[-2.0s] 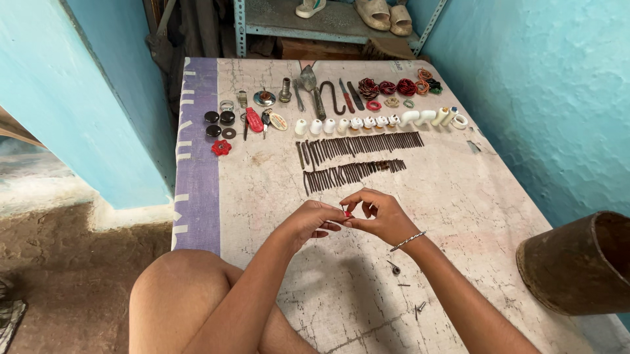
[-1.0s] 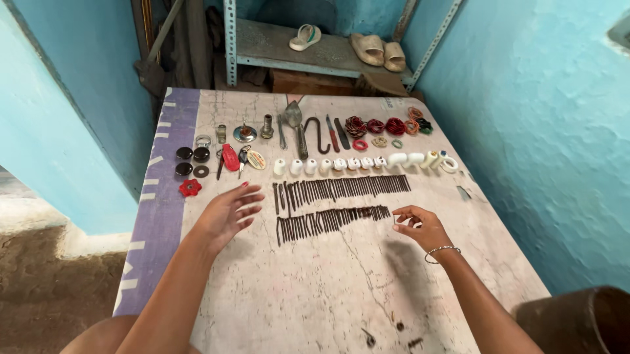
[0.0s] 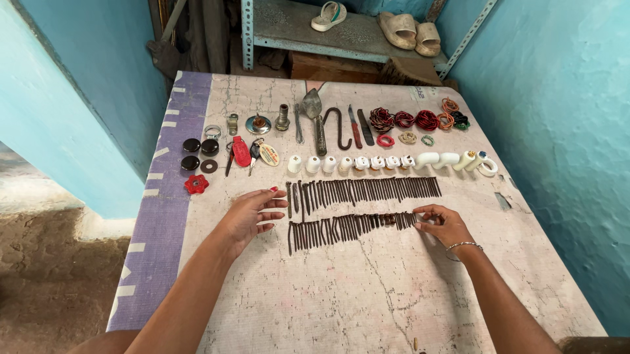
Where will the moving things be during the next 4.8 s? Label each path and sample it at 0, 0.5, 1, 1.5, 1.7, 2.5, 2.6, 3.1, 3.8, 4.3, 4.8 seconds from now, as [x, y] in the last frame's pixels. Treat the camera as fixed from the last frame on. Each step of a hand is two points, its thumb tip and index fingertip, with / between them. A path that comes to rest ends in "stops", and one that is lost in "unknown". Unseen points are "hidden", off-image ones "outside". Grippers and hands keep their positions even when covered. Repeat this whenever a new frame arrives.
short dark nail: outside outside outside outside outside [388, 345] [373, 332] [313, 287] [304, 264] [333, 263] [427, 223]
left hand: [273, 191]/[285, 197] [289, 211]/[292, 217] [322, 296]/[303, 293] [333, 304]/[306, 273] [333, 303]/[305, 276] [345, 340]/[347, 314] [352, 346]/[355, 316] [308, 297]/[311, 288] [307, 270]/[310, 275] [293, 229]/[299, 238] [232, 192]/[251, 198]
right hand: [415, 228]/[414, 214] [430, 234]/[422, 227] outside outside outside [396, 348]/[396, 346] [381, 334]/[381, 332] [314, 290]/[314, 288] [301, 284]/[302, 262] [330, 273]/[335, 257] [428, 230]/[426, 219]

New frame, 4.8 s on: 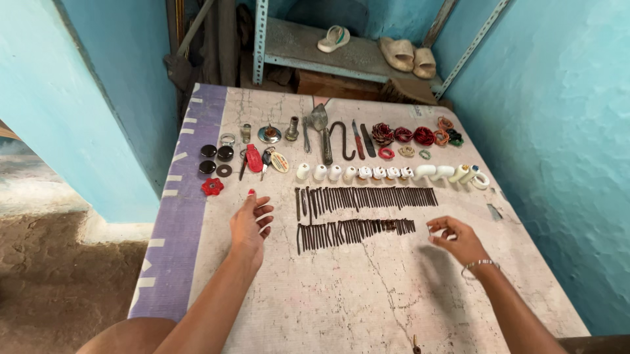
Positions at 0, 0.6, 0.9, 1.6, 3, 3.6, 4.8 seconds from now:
short dark nail: [429, 232] [418, 227] [417, 226] [412, 222] stops
left hand: [252, 196]/[267, 202] [254, 199]/[268, 207] [256, 200]/[270, 208] [258, 200]/[271, 208] [361, 350]/[317, 282] [358, 349]/[316, 277] outside
right hand: [430, 239]/[428, 228] [419, 234]/[419, 222] [418, 233]/[418, 223] [419, 230]/[417, 220] outside outside outside

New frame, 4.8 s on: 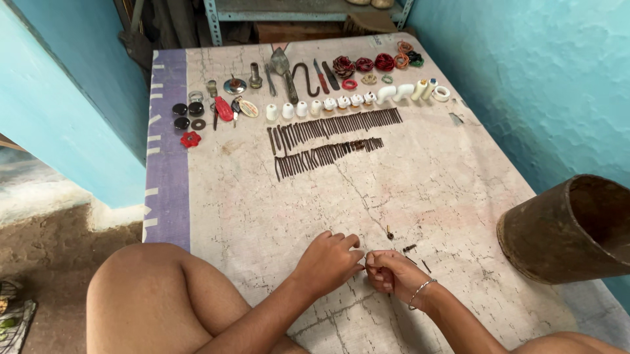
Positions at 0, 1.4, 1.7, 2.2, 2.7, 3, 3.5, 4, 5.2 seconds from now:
short dark nail: [365, 262] [340, 249] [337, 238] [336, 194] [375, 155] [390, 144] [384, 137] stops
left hand: [360, 271]/[360, 256] [346, 257]/[349, 267] [340, 241]/[342, 255] [326, 190]/[329, 201] [212, 128]/[237, 132] [211, 126]/[234, 130] [225, 127]/[247, 131] [230, 127]/[252, 133] [241, 131]/[263, 138]
right hand: [372, 261]/[377, 270] [343, 266]/[340, 244] [335, 252]/[338, 238] [337, 208]/[337, 190] [377, 164]/[375, 152] [392, 151]/[391, 141] [385, 144]/[384, 136] [384, 145]/[383, 137] [394, 134]/[390, 131]

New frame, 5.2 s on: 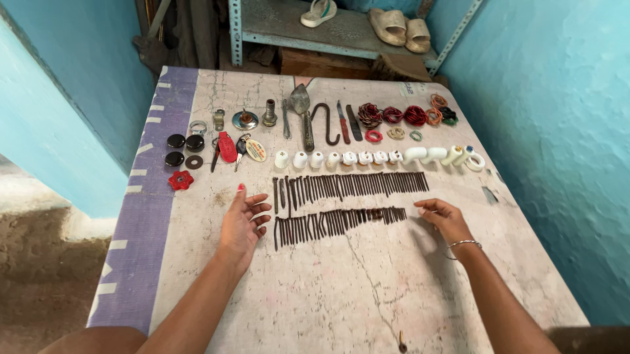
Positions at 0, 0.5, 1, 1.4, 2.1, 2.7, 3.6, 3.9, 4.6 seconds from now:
short dark nail: outside outside outside outside outside [383, 348] [415, 215] [409, 213] [406, 215]
left hand: [241, 190]/[266, 199] [329, 302]/[305, 310] [343, 323]/[317, 319] [340, 326]/[314, 317] outside outside [234, 184]/[251, 188] [246, 187]/[263, 192] [251, 190]/[267, 196]
right hand: [421, 214]/[417, 208] [460, 351]/outside outside outside outside outside [415, 224]/[416, 212] [409, 222]/[407, 209] [408, 223]/[406, 211]

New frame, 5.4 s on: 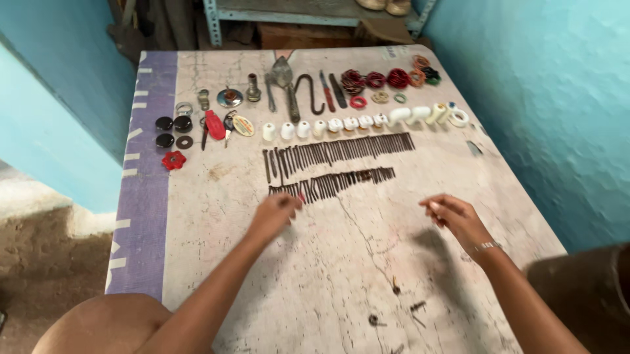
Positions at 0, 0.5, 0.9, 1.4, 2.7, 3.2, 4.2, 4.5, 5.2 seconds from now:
short thin nail: [419, 322] [419, 322] [417, 325] [413, 318] [317, 258] [291, 239] [331, 230] [392, 195] [393, 173]
left hand: [299, 201]/[299, 210] [340, 271]/[304, 248] [356, 272]/[315, 249] [358, 267]/[318, 246] [299, 280]/[306, 267] [293, 253]/[296, 247] [264, 187]/[274, 192] [212, 143]/[229, 148] [222, 143]/[239, 151]
right hand: [432, 207]/[422, 208] [448, 310]/[444, 307] [418, 326]/[424, 325] [416, 322]/[421, 322] [315, 253]/[314, 249] [289, 237]/[291, 235] [331, 239]/[336, 224] [391, 205]/[394, 193] [395, 181]/[394, 169]

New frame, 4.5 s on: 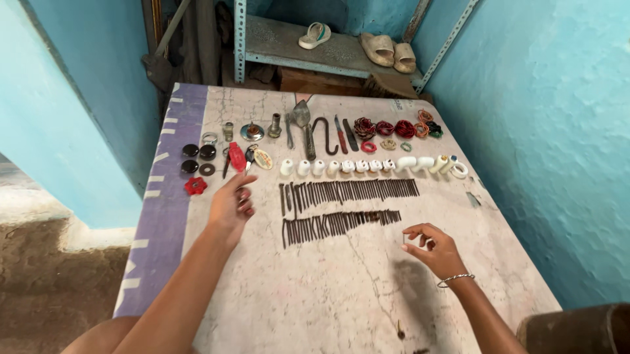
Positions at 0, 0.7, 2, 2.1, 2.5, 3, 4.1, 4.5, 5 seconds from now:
short thin nail: [404, 238] [402, 216] stops
small thin nail: outside outside outside outside outside outside [408, 353] [413, 351] [416, 352]
left hand: [241, 174]/[256, 180] [249, 174]/[262, 183] [269, 188]/[279, 198] [291, 209]/[298, 212] [369, 327]/[360, 313] outside outside/[405, 346] outside/[409, 342] outside/[410, 340]
right hand: [403, 248]/[406, 236] [404, 223]/[403, 212] [420, 220]/[417, 216] [429, 236]/[425, 232] outside outside outside outside outside

